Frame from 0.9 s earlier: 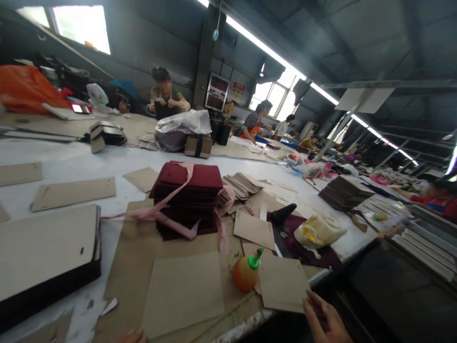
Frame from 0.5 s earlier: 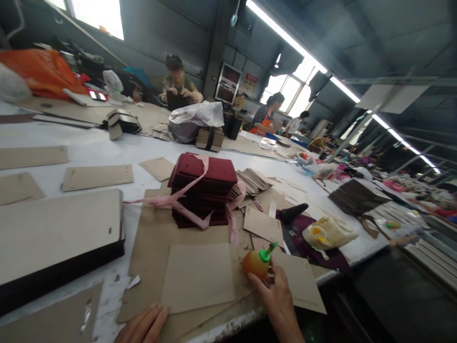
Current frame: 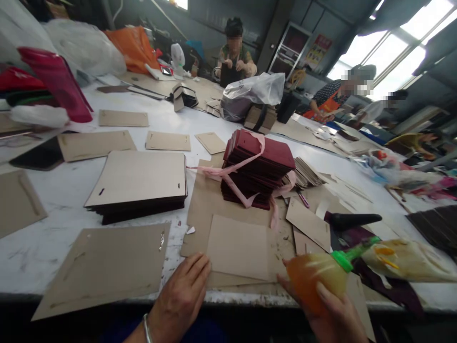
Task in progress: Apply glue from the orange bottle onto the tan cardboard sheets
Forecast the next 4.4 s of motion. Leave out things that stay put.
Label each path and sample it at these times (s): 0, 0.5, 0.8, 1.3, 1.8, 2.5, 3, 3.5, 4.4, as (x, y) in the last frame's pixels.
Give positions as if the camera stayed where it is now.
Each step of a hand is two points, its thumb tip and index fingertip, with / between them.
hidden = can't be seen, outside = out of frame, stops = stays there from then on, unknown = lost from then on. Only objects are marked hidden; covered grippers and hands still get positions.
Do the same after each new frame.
orange glue bottle with green nozzle: (319, 279) (261, 261) (261, 260) (260, 244) (253, 238) (253, 244) (253, 244) (271, 253) (298, 262)
right hand: (319, 277)/(310, 261) (252, 272)/(263, 245) (260, 256)/(261, 241) (254, 247)/(255, 229) (252, 242)/(244, 227) (252, 246)/(244, 231) (251, 247)/(244, 232) (268, 248)/(270, 232) (300, 265)/(297, 249)

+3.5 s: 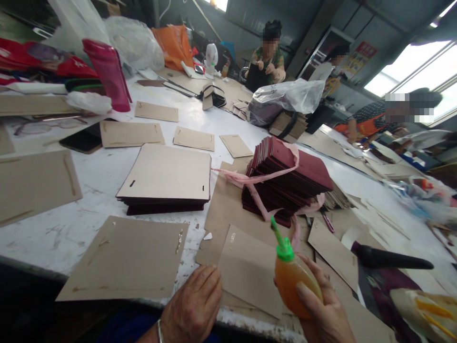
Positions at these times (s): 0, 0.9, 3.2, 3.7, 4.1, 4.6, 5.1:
orange glue bottle with green nozzle: (295, 282) (326, 300) (276, 332) (283, 337) (289, 342) outside outside
left hand: (214, 294)/(226, 283) (218, 294)/(227, 284) (205, 297)/(218, 285) (204, 300)/(217, 289) (201, 296)/(217, 289) (206, 297)/(220, 288) (208, 298)/(221, 288)
right hand: (297, 279)/(296, 257) (327, 305)/(326, 285) (270, 342)/(274, 309) unknown

